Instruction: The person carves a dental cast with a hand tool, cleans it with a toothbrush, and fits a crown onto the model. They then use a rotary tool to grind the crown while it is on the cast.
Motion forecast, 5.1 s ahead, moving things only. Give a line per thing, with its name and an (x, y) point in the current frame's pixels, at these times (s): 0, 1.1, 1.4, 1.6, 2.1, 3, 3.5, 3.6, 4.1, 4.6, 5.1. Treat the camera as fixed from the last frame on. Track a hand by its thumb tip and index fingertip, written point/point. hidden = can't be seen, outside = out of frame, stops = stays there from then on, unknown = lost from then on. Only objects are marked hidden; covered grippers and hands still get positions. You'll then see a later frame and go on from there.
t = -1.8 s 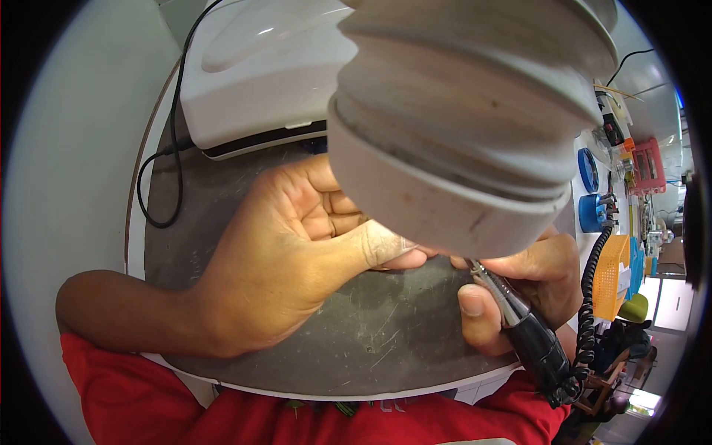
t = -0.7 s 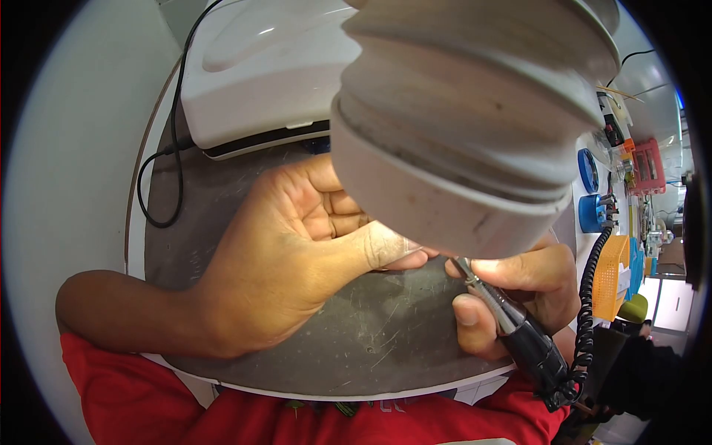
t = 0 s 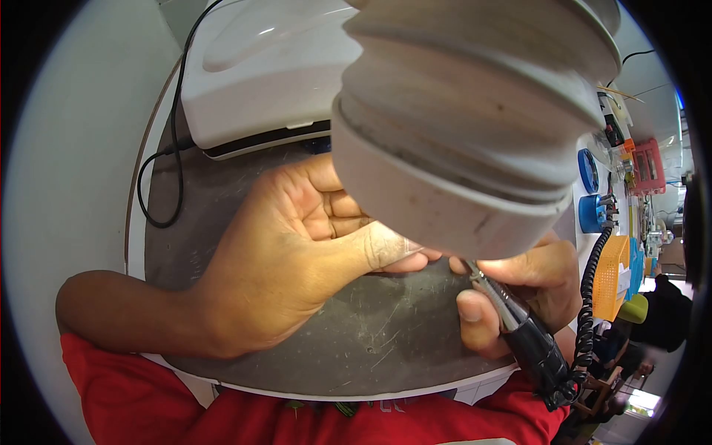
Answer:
right hand: (459, 287)/(465, 242) (463, 279)/(467, 234) (462, 281)/(469, 236) (459, 280)/(466, 235) (461, 282)/(469, 236) (459, 289)/(467, 235) (456, 289)/(474, 248) (454, 293)/(469, 249) (460, 297)/(488, 246) (459, 292)/(480, 243) (460, 292)/(481, 248)

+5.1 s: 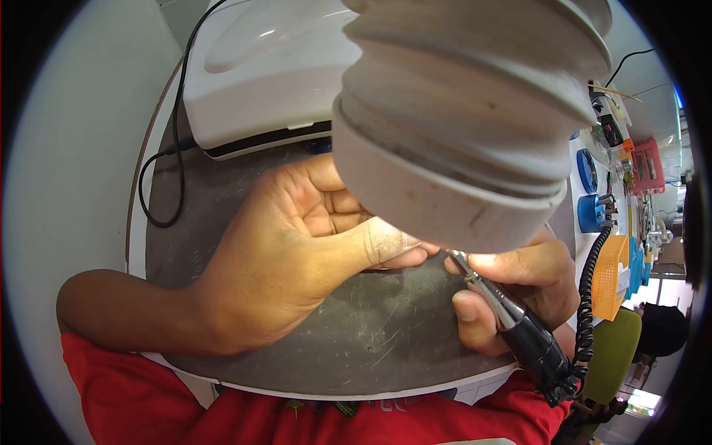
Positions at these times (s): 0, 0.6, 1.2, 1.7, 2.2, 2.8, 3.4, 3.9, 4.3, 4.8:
left hand: (409, 232)/(423, 194) (407, 233)/(427, 200) (404, 236)/(424, 195) (403, 236)/(425, 210) (409, 235)/(427, 206) (411, 232)/(427, 200) (409, 233)/(429, 207) (410, 235)/(426, 202) stops
right hand: (459, 289)/(480, 246) (473, 296)/(495, 235) (462, 286)/(480, 238) (462, 294)/(496, 237) (461, 290)/(479, 247) (460, 296)/(490, 241) (458, 297)/(489, 242) (462, 297)/(489, 243) (454, 296)/(487, 240) (460, 296)/(491, 240)

